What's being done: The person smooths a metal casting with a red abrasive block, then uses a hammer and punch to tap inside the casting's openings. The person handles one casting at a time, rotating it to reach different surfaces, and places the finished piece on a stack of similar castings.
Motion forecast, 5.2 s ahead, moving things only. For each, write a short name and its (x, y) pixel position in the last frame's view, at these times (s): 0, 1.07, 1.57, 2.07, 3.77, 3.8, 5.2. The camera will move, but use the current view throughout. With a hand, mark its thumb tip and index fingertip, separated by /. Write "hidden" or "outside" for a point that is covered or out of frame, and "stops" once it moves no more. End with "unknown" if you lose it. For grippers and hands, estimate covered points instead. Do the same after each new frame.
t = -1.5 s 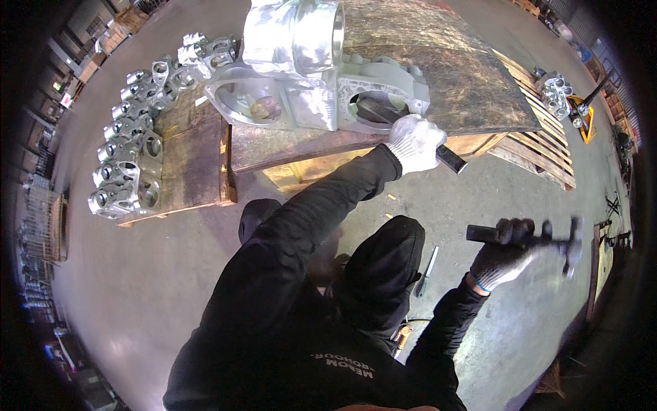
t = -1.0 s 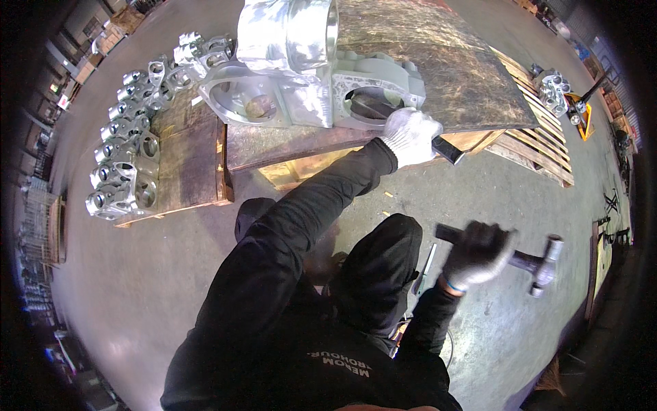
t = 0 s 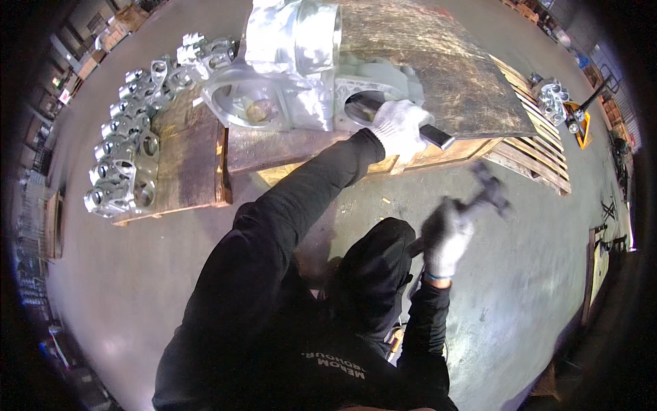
ball-peen hammer: (472, 206) (532, 253) (440, 191) (434, 195) (476, 206) (483, 211) (445, 145)
flat steel chisel punch: (406, 121) (400, 132) (397, 124) (393, 137) (395, 128) stops
left hand: (425, 146)/(425, 126) (419, 152)/(420, 139) (413, 145)/(415, 132) (413, 155)/(415, 149) (407, 143)/(409, 135) (407, 143)/(409, 135) (354, 64)/(334, 53)
right hand: (447, 201)/(446, 215) (504, 224)/(498, 245) (429, 191)/(425, 200) (406, 199)/(406, 200) (443, 191)/(438, 202) (455, 195)/(449, 205) (410, 148)/(410, 149)

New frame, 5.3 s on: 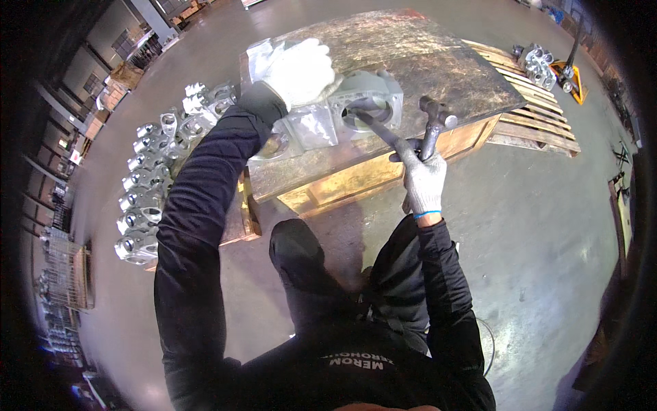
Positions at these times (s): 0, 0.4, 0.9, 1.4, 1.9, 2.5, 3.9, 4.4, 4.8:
ball-peen hammer: (431, 135) (454, 185) (454, 193) (567, 312) (551, 313) (497, 311) (495, 282) (485, 311) (472, 293)
flat steel chisel punch: (384, 134) (392, 171) (395, 179) (393, 150) (396, 146) (385, 172) (392, 171) (391, 161) (390, 155)
left hand: (336, 82)/(317, 79) (350, 134)/(350, 114) (413, 196)/(411, 185) (417, 145)/(412, 141) (417, 146)/(410, 142) (414, 186)/(405, 179) (411, 177)/(404, 166) (414, 169)/(406, 158) (420, 164)/(404, 151)
right hand: (403, 143)/(402, 145) (416, 185)/(415, 188) (432, 198)/(423, 199) (559, 272)/(530, 286) (519, 247)/(499, 265) (487, 270)/(469, 281) (460, 258)/(455, 268) (453, 268)/(440, 280) (437, 249)/(434, 256)

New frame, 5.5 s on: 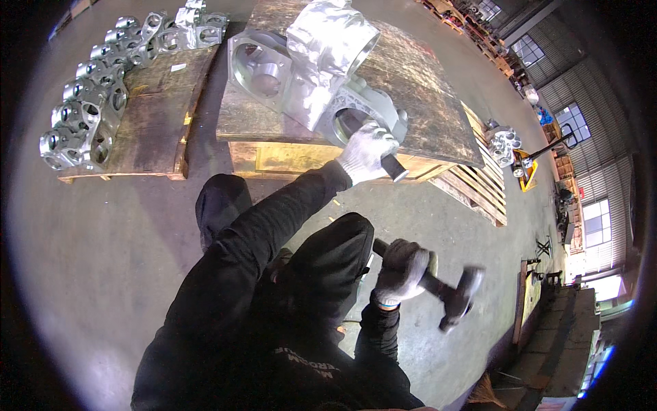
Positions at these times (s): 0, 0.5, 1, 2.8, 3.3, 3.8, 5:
large silver metal casting: (316, 78) (316, 78) (316, 78) (316, 78) (316, 78) (316, 78) (336, 87)
ball-peen hammer: (436, 287) (394, 212) (418, 250) (322, 274) (350, 275) (351, 269) hidden
flat steel chisel punch: (376, 148) (374, 141) (375, 188) (336, 275) hidden hidden hidden
hand file with green handle: hidden hidden hidden (354, 278) (354, 278) (333, 263) (358, 132)
left hand: (396, 164)/(391, 150) (392, 159)/(388, 147) (377, 208)/(381, 203) unknown
right hand: (405, 248)/(400, 251) (380, 224)/(376, 227) (398, 238)/(396, 241) (322, 283)/(330, 279) (345, 279)/(352, 277) (349, 289)/(353, 294) (345, 156)/(367, 126)

